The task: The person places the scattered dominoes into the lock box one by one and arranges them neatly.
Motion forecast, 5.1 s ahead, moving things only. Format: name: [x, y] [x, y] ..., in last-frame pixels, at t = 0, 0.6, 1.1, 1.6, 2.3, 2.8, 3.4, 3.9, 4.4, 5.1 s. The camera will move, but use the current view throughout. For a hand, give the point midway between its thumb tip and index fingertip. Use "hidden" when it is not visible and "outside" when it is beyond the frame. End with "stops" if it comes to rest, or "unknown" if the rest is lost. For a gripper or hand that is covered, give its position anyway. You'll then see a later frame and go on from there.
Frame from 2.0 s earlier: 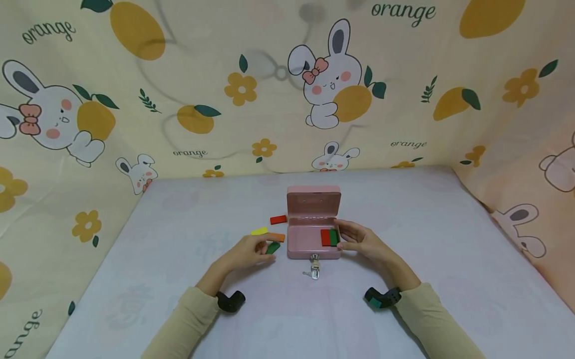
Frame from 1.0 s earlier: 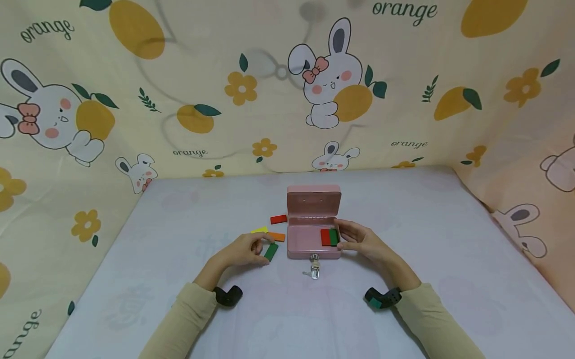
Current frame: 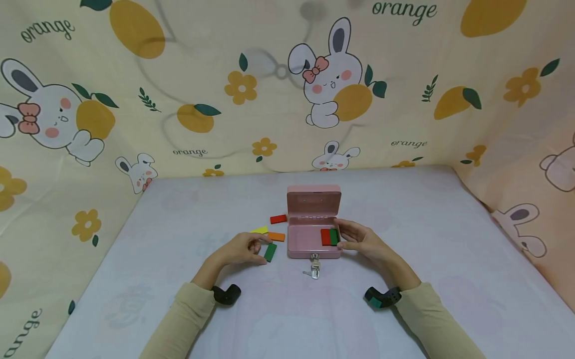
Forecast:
green domino: [270, 252] [270, 252] [272, 250] [274, 246] [280, 242] [284, 239] [290, 236] [294, 234] [298, 233] [307, 233]
left hand: [275, 254] [275, 253] [277, 252] [280, 247] [284, 243] [289, 240] [295, 238] [299, 236] [304, 234] [312, 235]

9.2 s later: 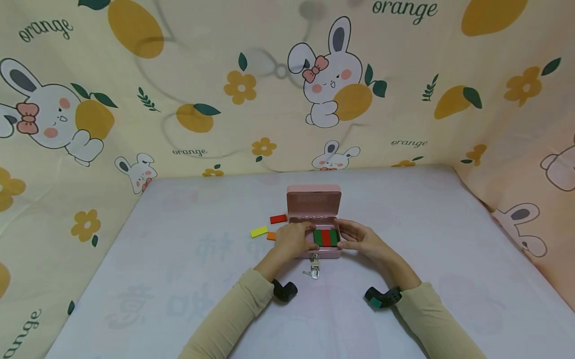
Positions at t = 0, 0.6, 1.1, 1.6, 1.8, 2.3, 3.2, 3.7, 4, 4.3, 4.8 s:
left hand: [322, 238] [324, 236] [321, 235] [315, 233] [312, 233] [304, 233] [286, 236] [280, 233] [275, 232] [269, 231] [263, 232]

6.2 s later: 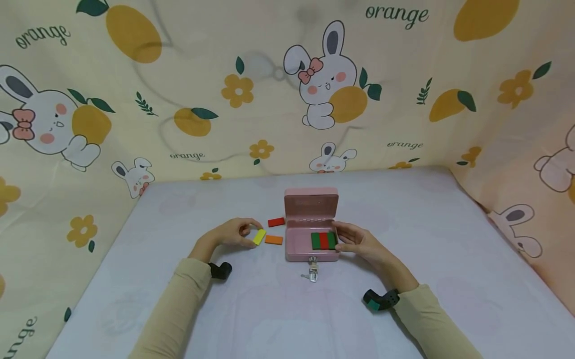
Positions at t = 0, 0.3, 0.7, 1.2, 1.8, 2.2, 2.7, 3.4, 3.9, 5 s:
yellow domino: [259, 236] [260, 237] [260, 235] [260, 232] [264, 229] [267, 230] [272, 231] [278, 234] [288, 237] [301, 239]
left hand: [264, 238] [265, 238] [265, 237] [267, 234] [270, 231] [274, 233] [279, 234] [285, 236] [294, 239] [306, 242]

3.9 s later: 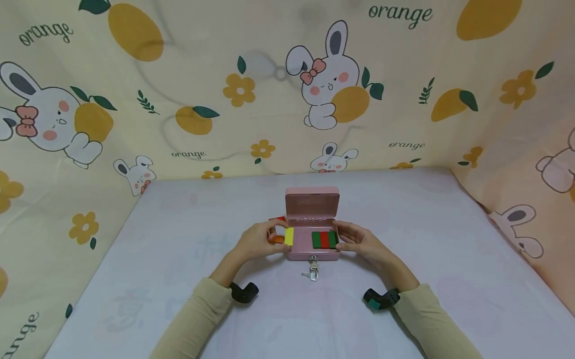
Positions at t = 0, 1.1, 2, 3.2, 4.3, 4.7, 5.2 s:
yellow domino: [289, 236] [302, 238] [307, 237] stops
left hand: [295, 238] [307, 241] [313, 239] stops

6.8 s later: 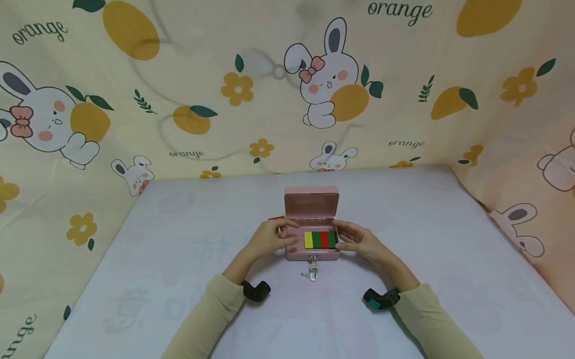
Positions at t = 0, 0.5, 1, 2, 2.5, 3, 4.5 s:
left hand: [304, 234] [297, 230] [290, 226] [278, 222] [275, 223] [268, 227] [272, 224]

